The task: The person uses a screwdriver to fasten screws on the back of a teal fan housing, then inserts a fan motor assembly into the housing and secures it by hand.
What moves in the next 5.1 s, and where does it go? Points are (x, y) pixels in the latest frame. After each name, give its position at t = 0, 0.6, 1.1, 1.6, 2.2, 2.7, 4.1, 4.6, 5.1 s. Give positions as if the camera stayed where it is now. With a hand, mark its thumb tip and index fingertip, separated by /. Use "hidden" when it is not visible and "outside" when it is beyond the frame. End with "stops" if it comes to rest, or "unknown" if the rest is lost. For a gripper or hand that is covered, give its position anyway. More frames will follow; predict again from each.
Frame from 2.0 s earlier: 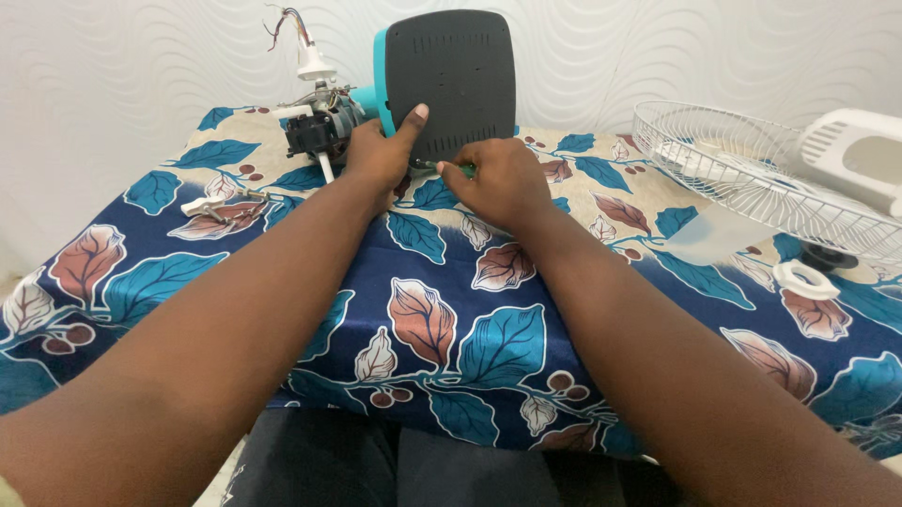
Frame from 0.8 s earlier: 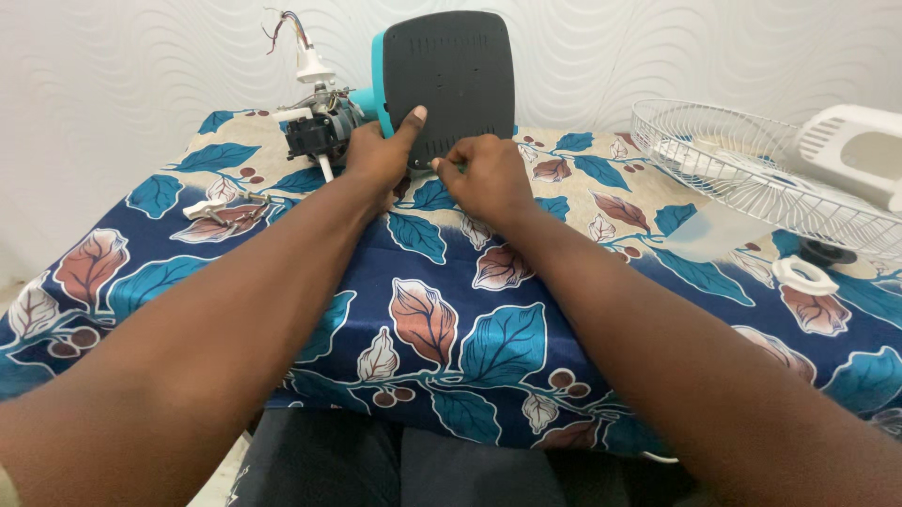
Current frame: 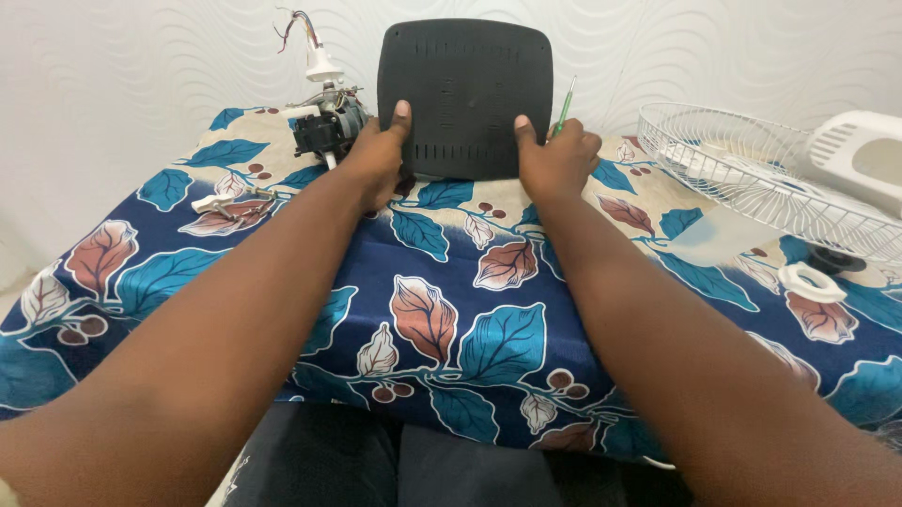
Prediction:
left hand: (404, 100)/(407, 110) (363, 202)/(355, 183) (298, 204)/(270, 191) (301, 202)/(301, 198) (263, 223)/(246, 214) (262, 227)/(235, 221) (298, 228)/(270, 215) (304, 222)/(305, 221) (401, 207)/(406, 208)
right hand: (521, 123)/(557, 134) (518, 137)/(547, 141) stops

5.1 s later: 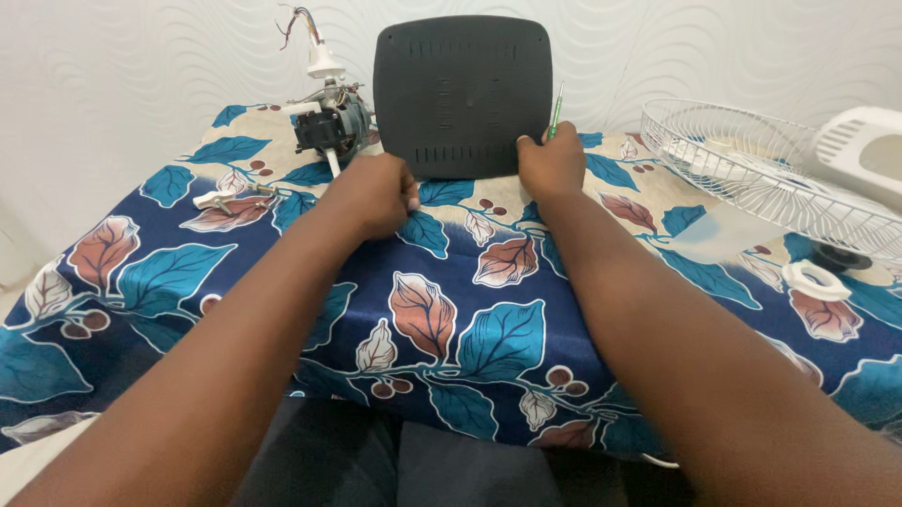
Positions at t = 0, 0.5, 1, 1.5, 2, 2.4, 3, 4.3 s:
green screwdriver: (555, 114) (558, 114) (573, 104) (492, 131) (479, 148) (483, 139) (504, 141) (553, 141)
left hand: (402, 207)/(408, 208) (469, 187)/(465, 184) (466, 171)/(468, 167) (457, 138)/(459, 138) (455, 139)/(465, 142) (459, 149)/(465, 146) (445, 141)/(435, 134) (421, 120)/(391, 108)
right hand: (524, 139)/(547, 143) (527, 136)/(549, 139) (556, 102)/(561, 131) (474, 145)/(476, 150) (465, 161)/(465, 153) (467, 150)/(468, 147) (504, 157)/(509, 156) (539, 157)/(551, 160)

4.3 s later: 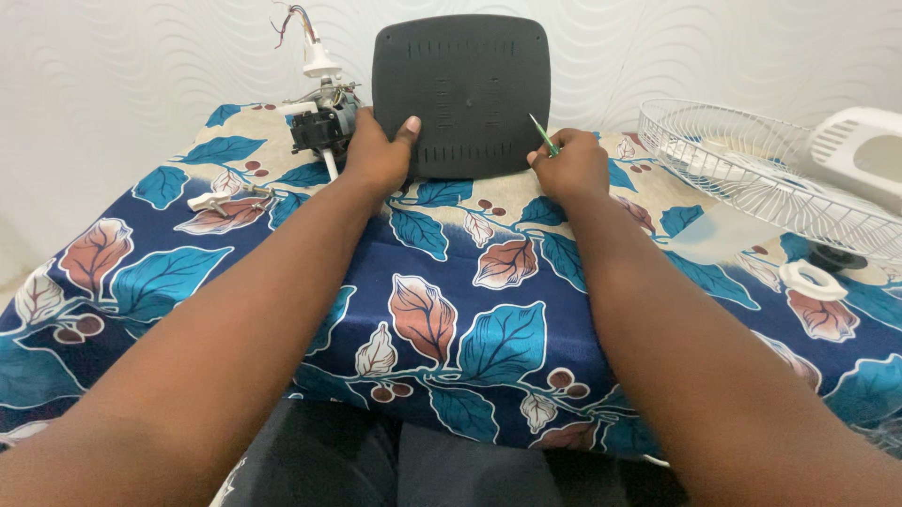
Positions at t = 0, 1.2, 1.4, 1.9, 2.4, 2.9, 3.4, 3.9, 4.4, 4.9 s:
green screwdriver: (547, 141) (561, 153) (562, 152) (561, 151) (560, 151) (561, 151) (565, 150) stops
left hand: (414, 121)/(384, 109) (421, 122)/(389, 115) (421, 124)/(394, 116) (419, 119)/(392, 118) (419, 121)/(391, 122) (429, 134)/(420, 144) stops
right hand: (532, 157)/(545, 160) (550, 166)/(565, 163) (551, 166)/(565, 163) (550, 163)/(562, 157) (552, 164)/(564, 156) (549, 161)/(555, 153) (550, 159)/(556, 148) (553, 158)/(562, 143) (548, 142)/(566, 160) (556, 145)/(568, 142)

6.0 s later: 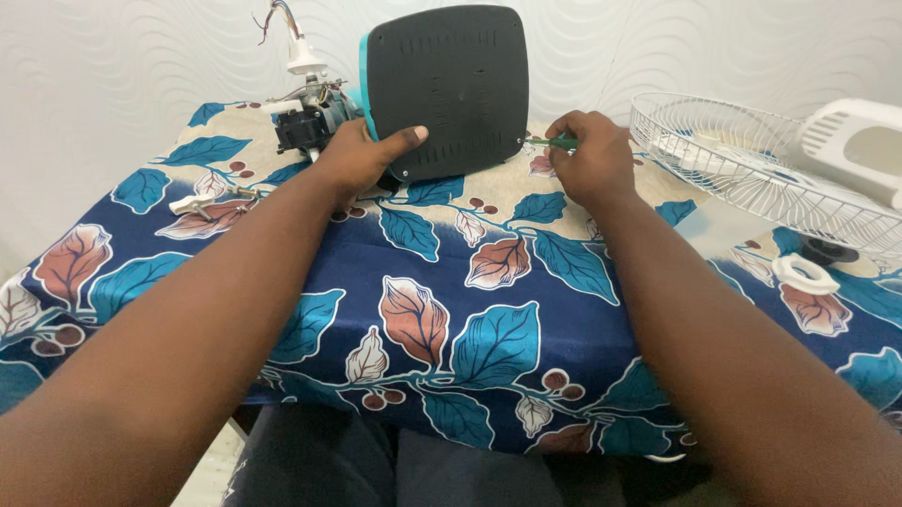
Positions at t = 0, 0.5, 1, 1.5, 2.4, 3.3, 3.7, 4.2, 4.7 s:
right hand: (550, 152)/(554, 136) (548, 158)/(553, 142) (543, 143)/(549, 135) (537, 142)/(551, 147) (539, 136)/(562, 153) (538, 149)/(559, 140) (543, 145)/(555, 143) (540, 157)/(559, 147) (539, 135)/(558, 151)

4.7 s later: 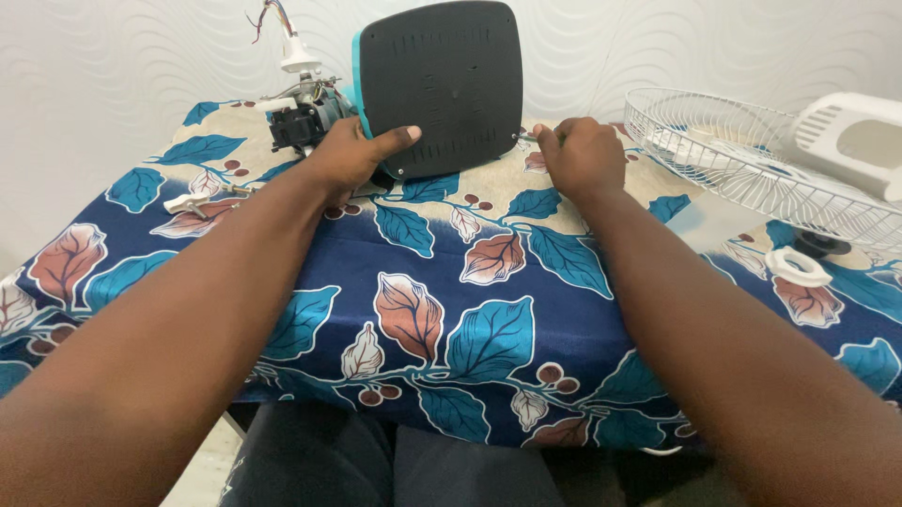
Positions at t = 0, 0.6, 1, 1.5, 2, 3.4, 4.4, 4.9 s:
teal fan housing with black plate: (438, 89) (440, 88) (441, 88) (442, 88) (449, 91) (481, 99) (475, 97) (472, 96)
green screwdriver: (547, 137) (548, 138) (532, 152) (500, 187) hidden (519, 194) stops
small silver screw: (513, 135) (514, 135) (534, 142) stops
small silver screw: hidden hidden hidden hidden hidden (576, 46) (573, 32) (568, 30)
left hand: (414, 133)/(411, 139) (414, 135)/(405, 141) (415, 131)/(405, 140) (419, 133)/(411, 140) (420, 138)/(412, 140) (433, 162)/(421, 142) (434, 161)/(425, 145) (428, 157)/(421, 144)
right hand: (536, 130)/(556, 145) (534, 136)/(554, 148) (528, 150)/(540, 153) (469, 195)/(473, 181) (448, 200)/(449, 191) (579, 52)/(584, 46) (581, 34)/(583, 29) (570, 35)/(577, 30)

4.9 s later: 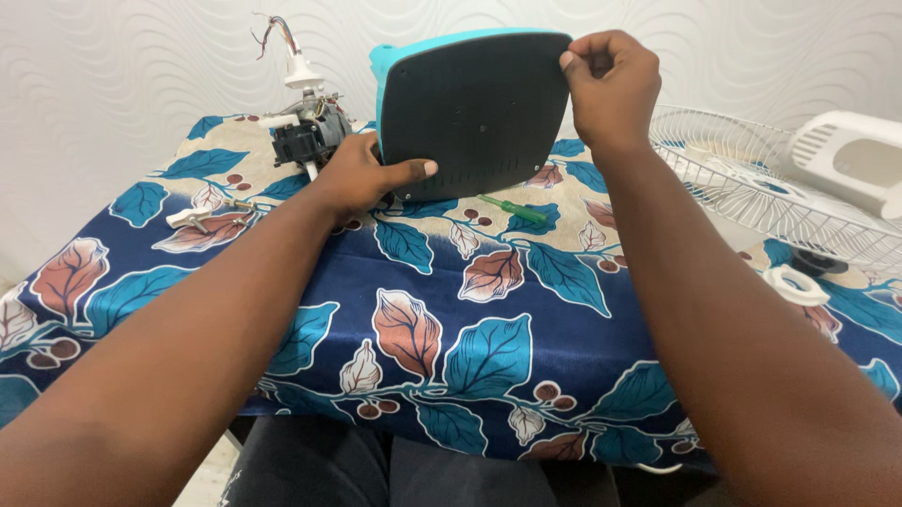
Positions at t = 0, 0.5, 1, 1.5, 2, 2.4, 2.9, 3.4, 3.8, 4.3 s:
green screwdriver: (517, 211) (517, 211) (517, 211) (517, 211) (517, 211) (517, 211) (514, 155) (609, 81) stops
small silver screw: (565, 54) hidden hidden hidden (554, 38) stops
left hand: (428, 173)/(421, 159) (428, 168)/(426, 159) (428, 166)/(423, 159) (424, 159)/(418, 153) (424, 144)/(421, 147) (425, 150)/(418, 143) stops
right hand: (568, 57)/(574, 52) (561, 53)/(574, 43) (560, 48)/(559, 35) (553, 54)/(551, 42) (541, 72)/(574, 26) (499, 190)/(535, 203) (523, 169)/(529, 171) (601, 82)/(611, 84) (598, 82)/(611, 82) (593, 81)/(610, 79)

